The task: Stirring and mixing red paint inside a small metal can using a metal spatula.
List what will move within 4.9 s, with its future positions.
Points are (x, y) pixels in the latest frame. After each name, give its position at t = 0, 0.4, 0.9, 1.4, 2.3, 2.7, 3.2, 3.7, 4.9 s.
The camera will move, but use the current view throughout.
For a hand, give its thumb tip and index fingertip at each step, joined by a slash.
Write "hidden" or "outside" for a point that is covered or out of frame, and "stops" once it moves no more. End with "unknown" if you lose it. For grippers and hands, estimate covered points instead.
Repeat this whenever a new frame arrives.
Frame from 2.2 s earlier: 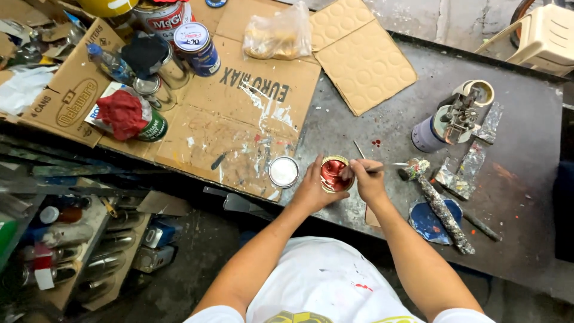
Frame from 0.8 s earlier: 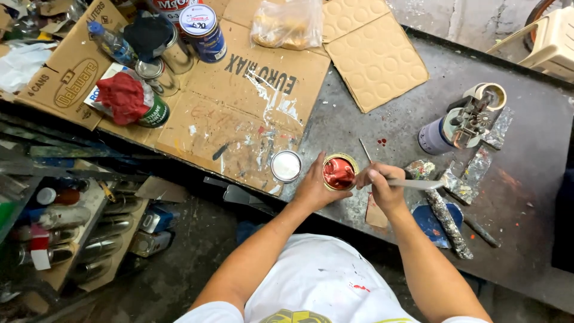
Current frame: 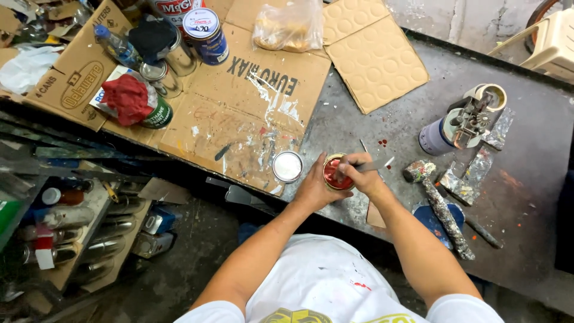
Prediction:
long metal spatula: (366, 167) (388, 175) (363, 153) (400, 168) (389, 153) (406, 178) (373, 145) (400, 167) (393, 176)
right hand: (341, 166)/(342, 176) (360, 168)/(360, 180) (345, 147)/(345, 160) (400, 151)/(385, 162) (378, 140)/(371, 155) (402, 160)/(385, 173) (358, 136)/(355, 153) (395, 154)/(381, 162) (356, 288)/(353, 292)

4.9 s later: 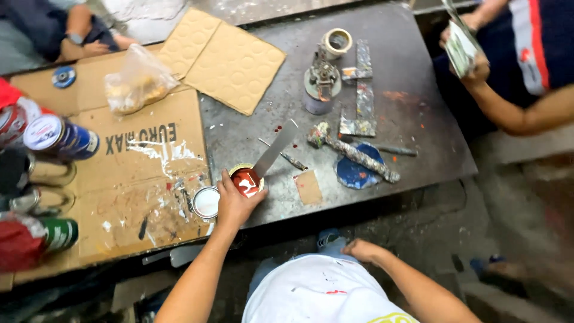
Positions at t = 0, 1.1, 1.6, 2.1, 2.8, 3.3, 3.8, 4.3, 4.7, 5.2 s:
long metal spatula: (273, 152) (273, 152) (286, 157) (249, 155) (262, 158) (254, 152) (274, 157) (258, 167) (254, 148) (286, 157)
right hand: (342, 251)/(343, 256) (334, 253)/(337, 261) (283, 160)/(286, 148) (247, 147)/(247, 159) (256, 145)/(261, 163) (249, 142)/(253, 157) (271, 140)/(273, 159) (254, 159)/(256, 171) (246, 142)/(255, 159) (291, 136)/(284, 156)

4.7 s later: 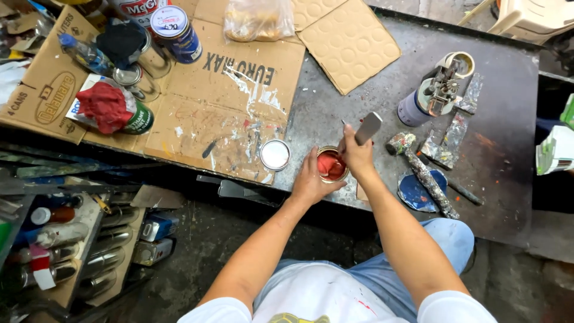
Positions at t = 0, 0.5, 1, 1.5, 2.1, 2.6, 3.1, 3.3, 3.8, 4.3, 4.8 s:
long metal spatula: (361, 137) (385, 161) (366, 156) (365, 133) (394, 170) (347, 148) (374, 141) (380, 154) (390, 169) (351, 134) (379, 150)
right hand: (346, 127)/(343, 146) (391, 144)/(372, 158) (350, 145)/(343, 156) (350, 123)/(346, 141) (396, 151)/(384, 166) (329, 140)/(328, 152) (361, 128)/(355, 142) (375, 137)/(367, 149) (391, 151)/(376, 166) (335, 129)/(335, 144) (370, 136)/(363, 147)

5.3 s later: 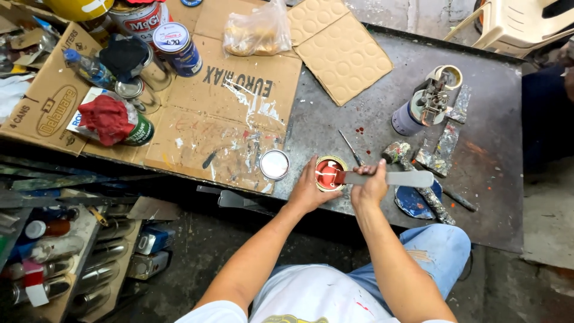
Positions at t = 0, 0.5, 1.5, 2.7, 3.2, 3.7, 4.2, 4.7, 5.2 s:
long metal spatula: (385, 179) (377, 179) (377, 159) (354, 145) (382, 172) (367, 173) (373, 187) (368, 181) (371, 186)
right hand: (386, 161)/(374, 173) (370, 166)/(359, 176) (370, 144)/(362, 156) (342, 135)/(341, 152) (379, 155)/(368, 167) (364, 160)/(353, 172) (365, 169)/(353, 184) (365, 167)/(355, 181) (366, 171)/(360, 189)

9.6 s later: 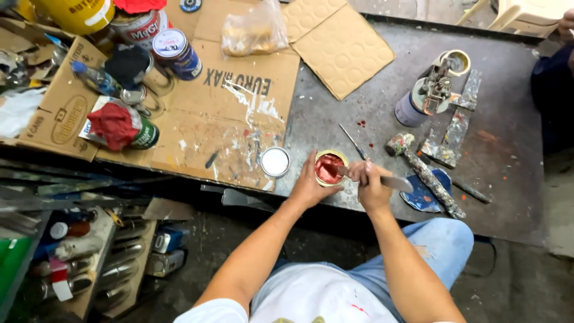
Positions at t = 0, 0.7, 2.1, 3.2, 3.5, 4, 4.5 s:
long metal spatula: (375, 179) (366, 172) (356, 162) (362, 165) (358, 158) (354, 151) (375, 141)
right hand: (364, 160)/(361, 179) (364, 159)/(359, 177) (348, 153)/(341, 166) (374, 141)/(363, 162) (357, 139)/(350, 158) (343, 136)/(344, 156) (358, 128)/(360, 150)

